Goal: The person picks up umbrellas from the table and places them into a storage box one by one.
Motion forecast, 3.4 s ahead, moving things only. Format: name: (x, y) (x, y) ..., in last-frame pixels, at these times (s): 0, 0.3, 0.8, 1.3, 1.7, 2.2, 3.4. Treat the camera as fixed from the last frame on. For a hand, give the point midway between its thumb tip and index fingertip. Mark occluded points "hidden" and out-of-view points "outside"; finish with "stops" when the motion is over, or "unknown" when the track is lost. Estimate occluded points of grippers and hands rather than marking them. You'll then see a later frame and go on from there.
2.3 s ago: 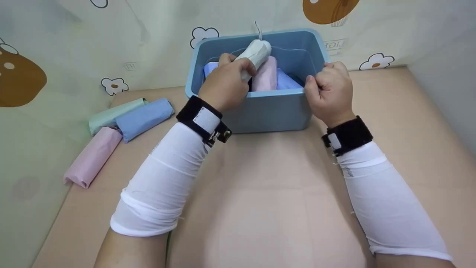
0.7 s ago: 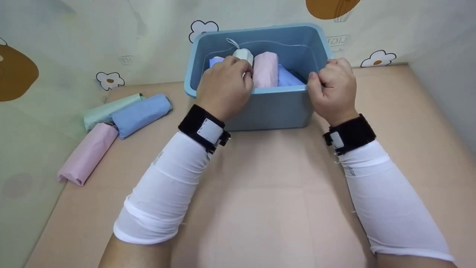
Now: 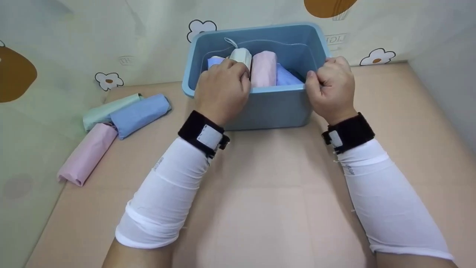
pink folded umbrella: (88, 154) (88, 154) (88, 154) (88, 154) (99, 145) hidden (221, 53)
left hand: (243, 78) (237, 91) (227, 98) (170, 95) (104, 140) unknown

